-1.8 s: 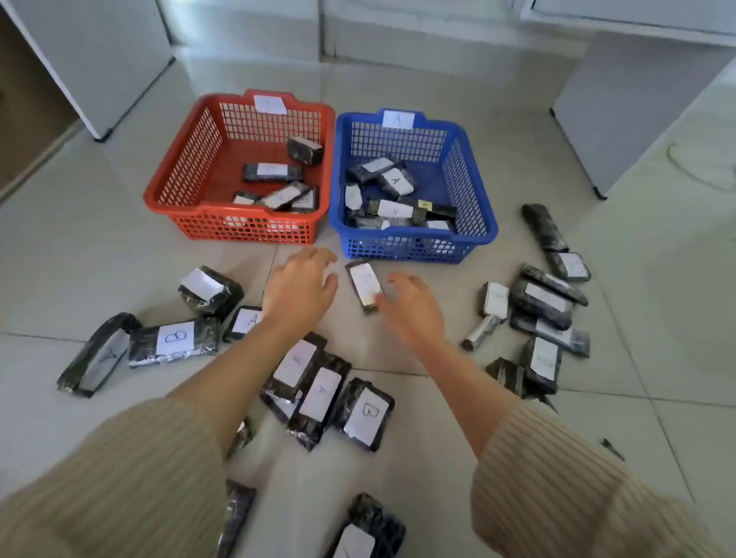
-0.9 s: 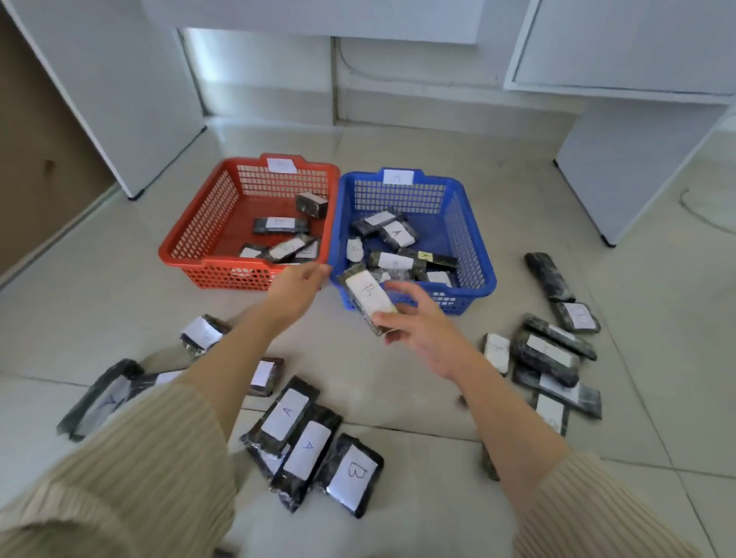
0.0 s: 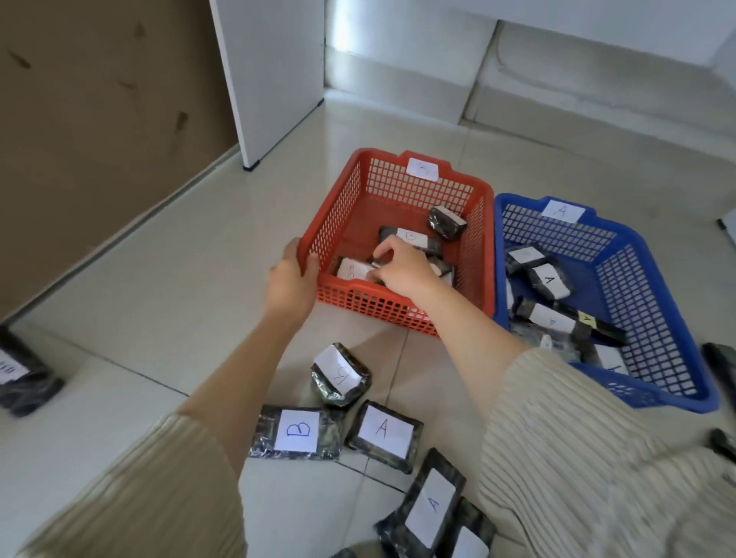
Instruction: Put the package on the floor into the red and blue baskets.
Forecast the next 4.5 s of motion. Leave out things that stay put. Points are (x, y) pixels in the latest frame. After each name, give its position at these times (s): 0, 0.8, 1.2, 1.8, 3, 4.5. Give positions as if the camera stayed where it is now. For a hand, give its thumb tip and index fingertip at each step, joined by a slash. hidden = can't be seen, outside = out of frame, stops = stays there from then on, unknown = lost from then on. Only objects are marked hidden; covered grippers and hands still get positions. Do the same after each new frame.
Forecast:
small flat package with long B label: (357, 272) (345, 287) stops
chunky black package with white label: (340, 374) (345, 384) (354, 250) (357, 244) stops
flat black package with blue B label: (297, 431) (297, 431) (297, 431) (297, 431) (364, 272) (369, 274)
oblong black package with white label: (21, 374) (21, 374) (21, 374) (21, 374) (21, 374) (365, 326)
left hand: (311, 249)/(303, 233) (310, 281)/(299, 266) (315, 283)/(298, 249) (318, 261)/(288, 241) (94, 372)/(54, 339) outside
right hand: (368, 272)/(368, 256) (342, 386)/(336, 352) (342, 253)/(361, 244) (362, 291)/(366, 280) (358, 263)/(387, 258) (377, 328)/(396, 311)

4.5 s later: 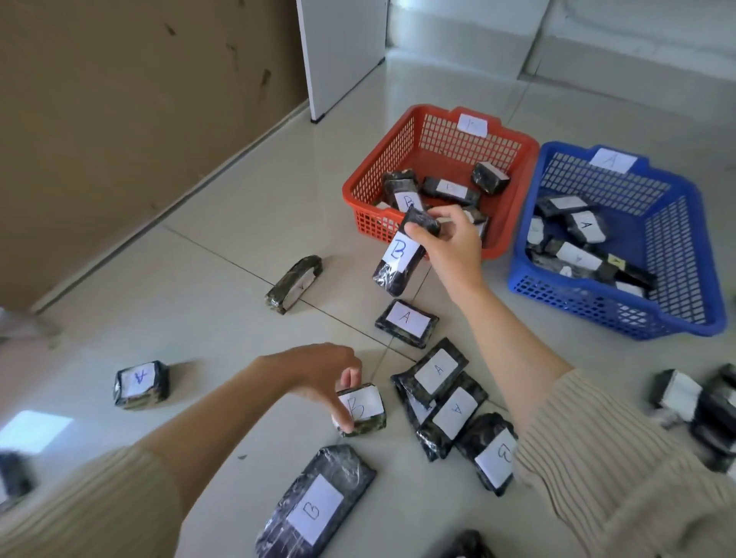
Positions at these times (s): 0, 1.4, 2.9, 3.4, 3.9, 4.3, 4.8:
squarish dark package with wide B label: (360, 408) (439, 164) (451, 196) stops
large flat black package labeled B: (315, 506) hidden (210, 456) outside (143, 374) (85, 389) (243, 194)
small black package with blue A label: (140, 383) (140, 383) (140, 383) (139, 376) (217, 327) (202, 307) (214, 315)
small black package with white label: (11, 477) (11, 477) (11, 477) (11, 477) (110, 403) (173, 355) (348, 190)
left hand: (357, 432)/(357, 391) (394, 148)/(377, 133) (240, 442)/(243, 406) outside (139, 346)/(125, 354) (53, 365)/(54, 369) (217, 180)/(216, 178)
right hand: (405, 227)/(422, 218) (444, 159)/(447, 160) (269, 333)/(270, 327) (132, 391)/(122, 366) (212, 331)/(209, 315) (169, 371)/(163, 327) (323, 196)/(356, 179)

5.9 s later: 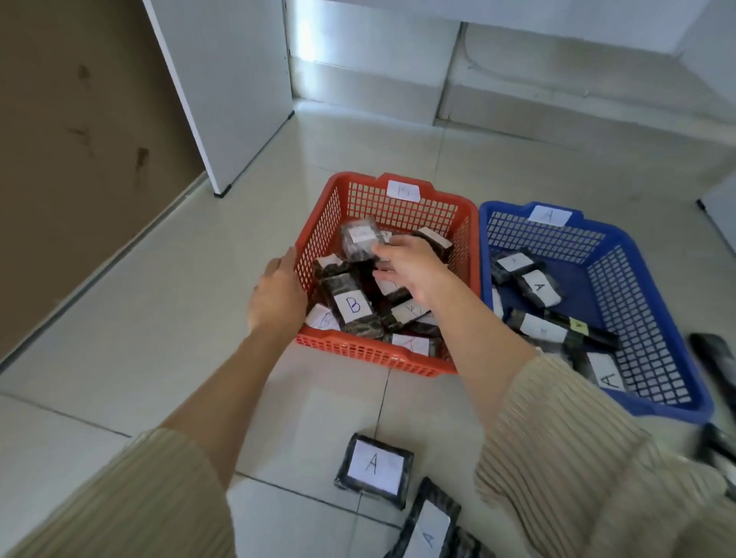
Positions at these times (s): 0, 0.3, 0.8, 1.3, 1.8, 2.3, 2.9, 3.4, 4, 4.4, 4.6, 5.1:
square black package with red A label: (375, 468) (375, 468) (375, 468) (375, 468) (377, 473) (475, 330) (602, 335) (596, 367) stops
oblong black package labeled A: (428, 527) (428, 527) (428, 527) (471, 526) (470, 507) (598, 348) hidden hidden hidden hidden hidden hidden
long black package labeled A: outside outside outside outside outside outside outside outside outside (632, 336) (618, 310) (593, 308)
flat black package labeled A: outside outside outside outside outside outside outside outside outside (519, 314) (545, 313) (541, 332)
left hand: (291, 268)/(292, 240) (279, 275)/(281, 255) (383, 445)/(380, 427) outside/(415, 520) (376, 513)/(369, 474) (505, 362)/(462, 307) (591, 359)/(549, 297) (520, 362)/(506, 330) outside (522, 329)/(499, 316) (543, 317)/(532, 297) (534, 317)/(531, 297)
right hand: (371, 247)/(381, 241) (390, 336)/(394, 323) (397, 547)/(424, 474) (502, 491)/(519, 469) (460, 500)/(476, 458) (626, 340)/(652, 321) (620, 334)/(614, 325) (514, 457)/(511, 448) outside (665, 370)/(690, 357) (636, 339)/(655, 327) (615, 343)/(615, 340)

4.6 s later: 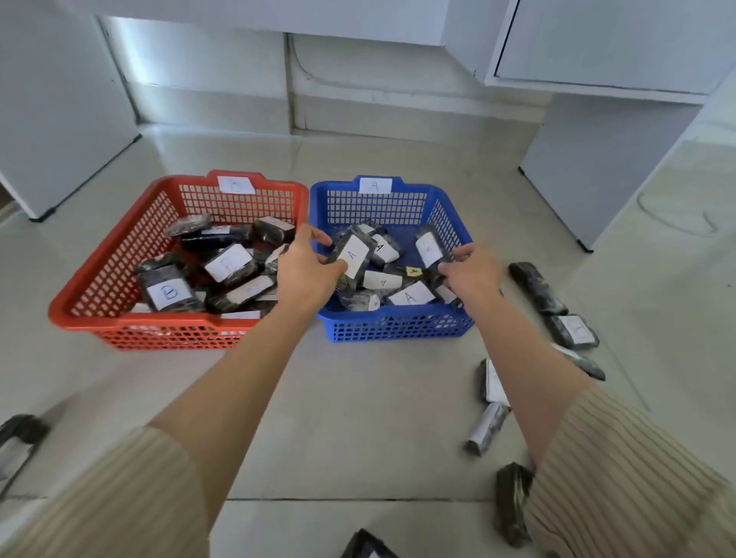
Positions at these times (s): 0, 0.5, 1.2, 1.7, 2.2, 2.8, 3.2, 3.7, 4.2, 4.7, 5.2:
small black package with blue A label: outside outside outside outside (262, 242) (419, 266) (417, 276) stops
flat black package labeled A: (351, 257) (370, 282) stops
long narrow dark package labeled A: (18, 449) (25, 450) (35, 451) outside (134, 249) (356, 259) (353, 265) stops
wide black package labeled B: (368, 548) (368, 548) (368, 548) (368, 548) (368, 548) (368, 548) (368, 548) (367, 530) (413, 462) (408, 457) (436, 442)
left hand: (344, 259)/(330, 243) (347, 264)/(346, 249) (2, 473)/(1, 445) outside (132, 242)/(126, 232) (362, 249)/(340, 233) (314, 332)/(319, 306) (311, 463)/(290, 475) outside outside outside
right hand: (437, 266)/(449, 253) (412, 270)/(420, 271) (67, 442)/(93, 409) outside (241, 262)/(263, 222) (408, 258)/(421, 256) (350, 369)/(351, 359) outside/(358, 487) (398, 490)/(412, 422) (392, 489)/(409, 416) (418, 466)/(438, 402)

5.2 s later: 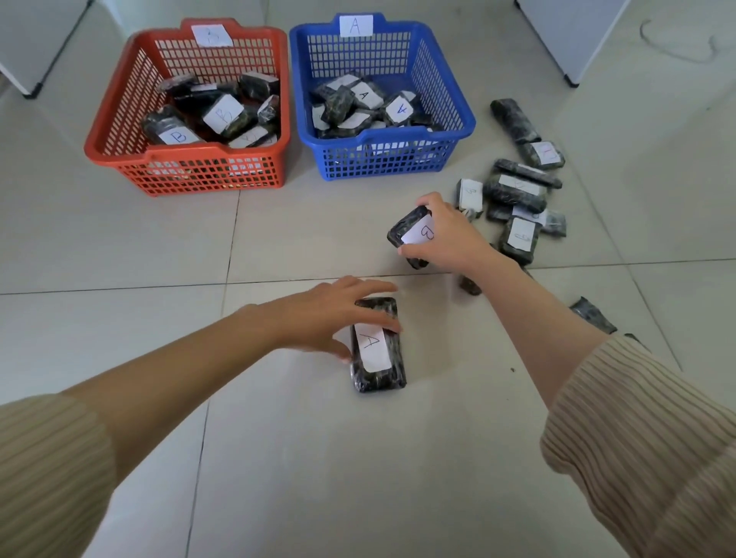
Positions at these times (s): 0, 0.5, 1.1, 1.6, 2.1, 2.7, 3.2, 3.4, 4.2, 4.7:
wide black package labeled B: (415, 235) (379, 161) (243, 135) stops
large black package labeled A: (376, 344) (238, 209) (192, 75) (390, 92) (375, 98) stops
small boxy package with white label: (469, 196) (469, 196) (469, 196) (469, 196) (466, 196) (493, 169) (491, 101) (402, 81) hidden hidden
thin small package labeled A: (459, 222) (459, 222) (459, 222) (459, 222) (459, 222) (460, 230) (418, 115) (308, 67) (313, 88) hidden
left hand: (352, 355)/(401, 320) (247, 224)/(205, 188) (202, 78)/(152, 56) (402, 99)/(368, 73) (452, 183)/(444, 188) (467, 233)/(455, 222) (424, 128)/(414, 108) (319, 72)/(297, 61) (317, 92)/(305, 69) (387, 109)/(374, 96)
right hand: (401, 246)/(416, 204) (350, 168)/(394, 130) (258, 89)/(282, 77) (455, 116)/(462, 113) (461, 182)/(459, 171) (483, 158)/(489, 151) (491, 91)/(500, 88) (406, 86)/(412, 73) (390, 58)/(397, 54) (448, 117)/(454, 91)

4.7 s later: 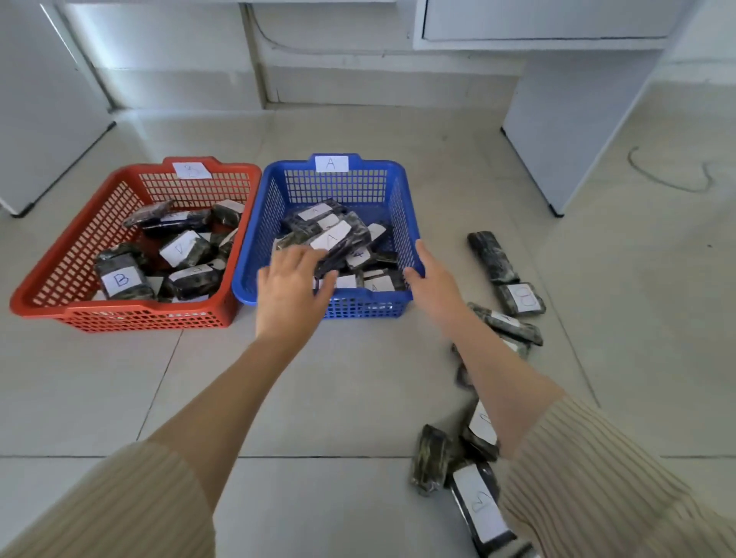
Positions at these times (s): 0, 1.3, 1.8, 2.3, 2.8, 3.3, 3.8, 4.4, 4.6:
thick dark package with red B label: (509, 346) (432, 273) (243, 225) (180, 229) (202, 224) stops
slim black package labeled A: (507, 324) (495, 278) (390, 261) (404, 266) stops
long black package labeled B: (492, 257) (492, 257) (492, 257) (492, 257) (492, 257) (497, 252) (484, 245) (429, 206) (312, 195)
small square package with red B label: (521, 299) (521, 299) (521, 299) (521, 299) (521, 299) (522, 290) (553, 293) (515, 227) (414, 214)
left hand: (332, 270)/(322, 253) (438, 263)/(416, 255) (227, 216)/(215, 227) (159, 230)/(136, 227) (246, 187)/(235, 180) (504, 251)/(499, 238) (505, 269)/(500, 256) (425, 213)/(418, 206) (311, 202)/(308, 196)
right hand: (407, 268)/(416, 239) (499, 284)/(508, 275) (385, 263)/(393, 258) (212, 263)/(229, 231) (306, 225)/(313, 209) (511, 299)/(531, 283) (537, 298)/(563, 285) (492, 227)/(520, 217) (386, 235)/(421, 192)

